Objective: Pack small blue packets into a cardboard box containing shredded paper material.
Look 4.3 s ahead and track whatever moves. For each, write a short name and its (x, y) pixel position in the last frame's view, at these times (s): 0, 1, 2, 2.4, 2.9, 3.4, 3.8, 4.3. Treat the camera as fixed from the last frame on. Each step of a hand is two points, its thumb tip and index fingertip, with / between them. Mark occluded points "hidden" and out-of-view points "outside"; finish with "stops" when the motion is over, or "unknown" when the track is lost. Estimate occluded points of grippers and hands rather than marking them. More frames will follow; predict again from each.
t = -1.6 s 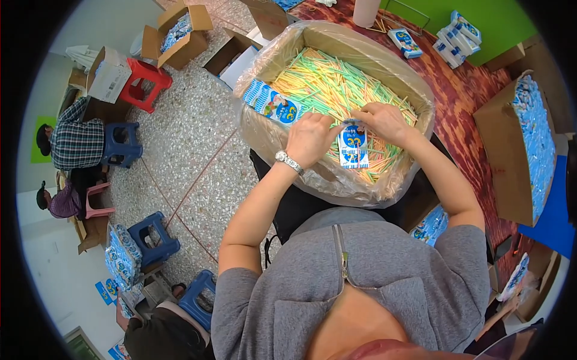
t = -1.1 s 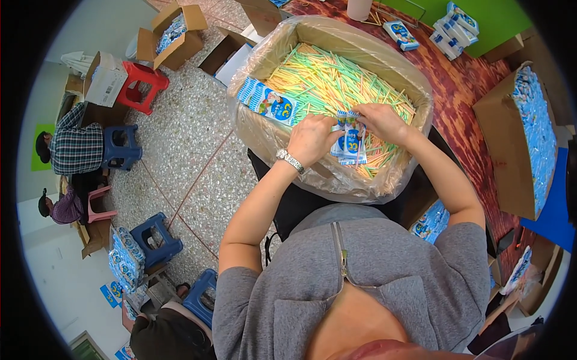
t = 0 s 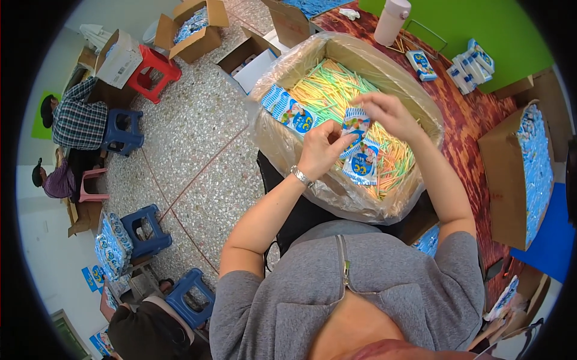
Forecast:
blue printed packet: (355, 129) (334, 116) (334, 99) (336, 105) (333, 109) (323, 100) (298, 113) (308, 118)
bunch of colorful candy straws: hidden (323, 62) (374, 97) (359, 84) (350, 101) hidden hidden hidden
left hand: (355, 139)/(340, 141) (341, 126)/(333, 128) (332, 105)/(323, 109) (335, 112)/(321, 112) (337, 114)/(324, 109) (332, 114)/(320, 109) (313, 120)/(298, 109) (320, 130)/(311, 128)
right hand: (362, 100)/(352, 101) (334, 71)/(338, 69) (373, 106)/(366, 110) (367, 91)/(375, 94) (363, 104)/(374, 97) (338, 96)/(322, 61) (309, 107)/(298, 91) (363, 145)/(372, 136)

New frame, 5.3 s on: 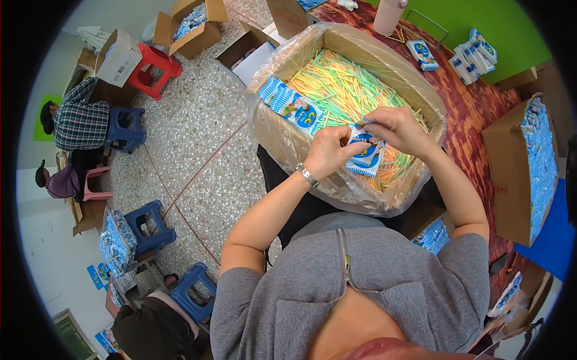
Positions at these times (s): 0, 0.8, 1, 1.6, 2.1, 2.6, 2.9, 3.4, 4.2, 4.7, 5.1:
blue printed packet: (364, 144) (371, 139) (362, 121) (355, 121) (356, 119) (345, 108) (336, 66) (350, 81) (347, 81) (341, 93) (350, 106)
bunch of colorful candy straws: hidden hidden hidden hidden hidden (362, 70) (373, 118) (364, 118) (359, 117) (389, 91) (360, 89)
left hand: (363, 144)/(352, 146) (364, 138)/(357, 140) (359, 123)/(356, 131) (358, 134)/(338, 135) (358, 133)/(338, 135) (350, 121)/(336, 125) (340, 66)/(341, 65) (349, 76)/(352, 80) (355, 79)/(355, 83) (345, 103)/(334, 98) (351, 119)/(337, 115)
right hand: (369, 130)/(365, 123) (374, 125)/(371, 119) (368, 114)/(370, 113) (365, 84)/(373, 78) (366, 84)/(372, 78) (372, 80)/(375, 80) (365, 103)/(362, 116) (359, 106)/(350, 112) (349, 119)/(347, 124) (382, 103)/(375, 98) (372, 98)/(351, 77)

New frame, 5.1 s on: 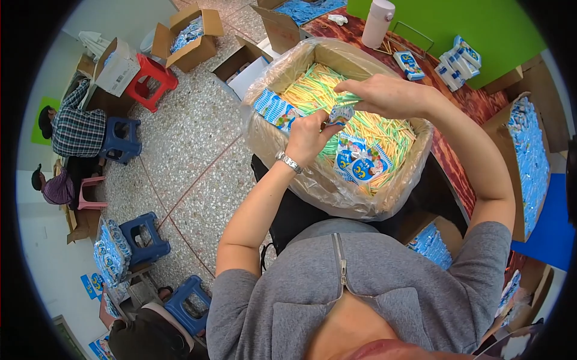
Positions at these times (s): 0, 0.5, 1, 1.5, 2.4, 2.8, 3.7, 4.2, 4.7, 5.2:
blue printed packet: (339, 116) (336, 111) (335, 114) (337, 106) (293, 117) (298, 119) stops
blue printed packet: (370, 166) (370, 166) (370, 166) (370, 166) (370, 166) (368, 163) (339, 112) (331, 113) (332, 113) (347, 86)
bunch of colorful candy straws: hidden hidden hidden hidden hidden hidden hidden hidden (352, 87) (361, 128)
left hand: (340, 128)/(327, 125) (338, 127)/(322, 126) (335, 126)/(322, 124) (338, 121)/(328, 116) (314, 138)/(309, 135) (329, 135)/(322, 130) (341, 130)/(328, 136) (337, 128)/(324, 135) (335, 127)/(325, 134) (342, 84)/(346, 84)
right hand: (359, 107)/(339, 88) (359, 112)/(336, 88) (365, 118)/(340, 92) (355, 104)/(325, 66) (298, 112)/(290, 101) (376, 156)/(381, 148) (363, 99)/(366, 93) (359, 103)/(363, 97) (359, 96)/(364, 92) (361, 119)/(353, 126)

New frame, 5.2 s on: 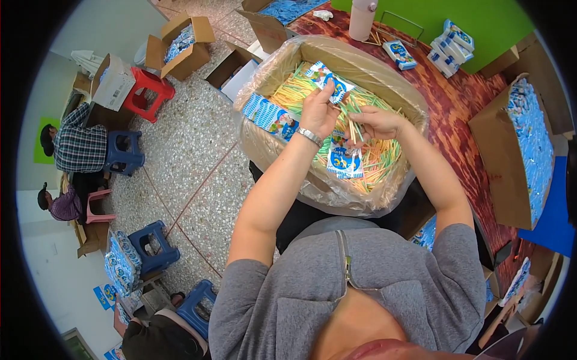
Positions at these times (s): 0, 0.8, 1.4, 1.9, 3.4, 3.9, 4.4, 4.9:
blue printed packet: (329, 83) (337, 93) (351, 127) (334, 114) (332, 130) (328, 120) (333, 119) (320, 114)
bunch of colorful candy straws: (352, 123) (350, 134) (356, 91) (364, 98) (353, 107) (356, 103) (346, 109) hidden
left hand: (328, 80)/(333, 79) (339, 94)/(342, 97) (350, 124)/(356, 125) (334, 120)/(342, 118) (334, 145)/(320, 144) (324, 133)/(312, 132) (332, 134)/(318, 133) (325, 128)/(315, 124)
right hand: (350, 114)/(344, 122) (344, 119)/(339, 129) (349, 93)/(343, 98) (357, 98)/(350, 103) (343, 120)/(337, 116) (353, 116)/(363, 115) (359, 117)/(362, 107) (347, 107)/(321, 80)

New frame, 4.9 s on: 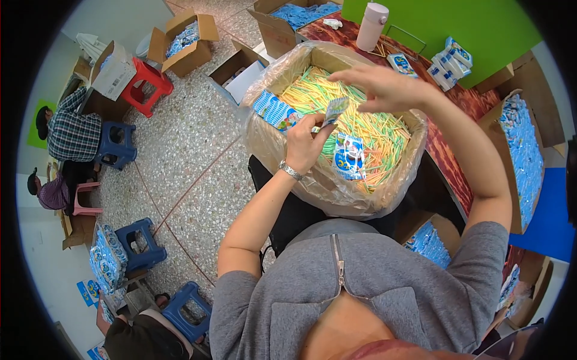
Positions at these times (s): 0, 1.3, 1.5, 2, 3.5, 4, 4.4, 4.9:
blue printed packet: (333, 113) (310, 123) (302, 123) stops
blue printed packet: (349, 157) (349, 157) (355, 144) (361, 146) (358, 151) (344, 114) (353, 92) (361, 104)
bunch of colorful candy straws: hidden hidden hidden hidden hidden (367, 104) (367, 126) (364, 131)
left hand: (334, 128)/(325, 123) (317, 137)/(308, 132) (349, 154)/(340, 145) (357, 157)/(350, 158) (357, 163)/(345, 164) (346, 123)/(343, 126) (350, 90)/(353, 93) (361, 103)/(358, 112)
right hand: (359, 108)/(336, 81) (364, 141)/(367, 137) (375, 137)/(373, 132) (365, 148)/(365, 141) (362, 120)/(367, 114) (368, 111)/(372, 110) (367, 114)/(360, 126) (358, 128)/(357, 134)

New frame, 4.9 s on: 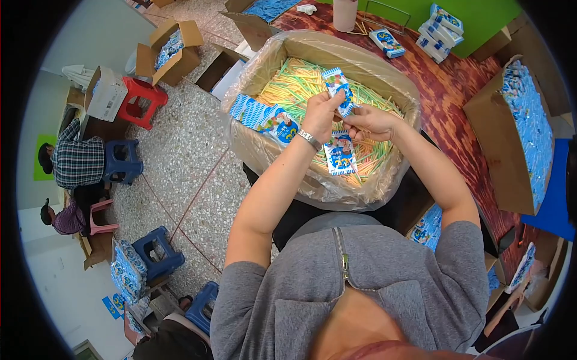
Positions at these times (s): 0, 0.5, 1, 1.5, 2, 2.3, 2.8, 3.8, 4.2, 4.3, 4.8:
blue printed packet: (339, 92) (324, 100) (319, 104) (321, 105) (304, 105) (291, 121) (283, 121) (284, 126) stops
bunch of colorful candy straws: (350, 119) (352, 93) (333, 96) (331, 98) hidden hidden hidden hidden hidden hidden hidden
left hand: (341, 91)/(340, 100) (324, 115)/(312, 117) (319, 118)/(309, 113) (319, 118)/(311, 110) (308, 121)/(302, 106) (288, 128)/(281, 120) (307, 140)/(296, 138) (337, 149)/(330, 142) (332, 153)/(323, 148) (333, 149)/(324, 145) (347, 148)/(338, 152)
right hand: (344, 117)/(344, 122) (349, 101)/(362, 103) (336, 108)/(349, 91) (341, 109)/(348, 89) (313, 112)/(288, 76) (297, 117)/(295, 109) (344, 140)/(350, 127) (346, 137)/(351, 129) (359, 137)/(360, 135) (362, 138)/(362, 135) (349, 137)/(348, 128)

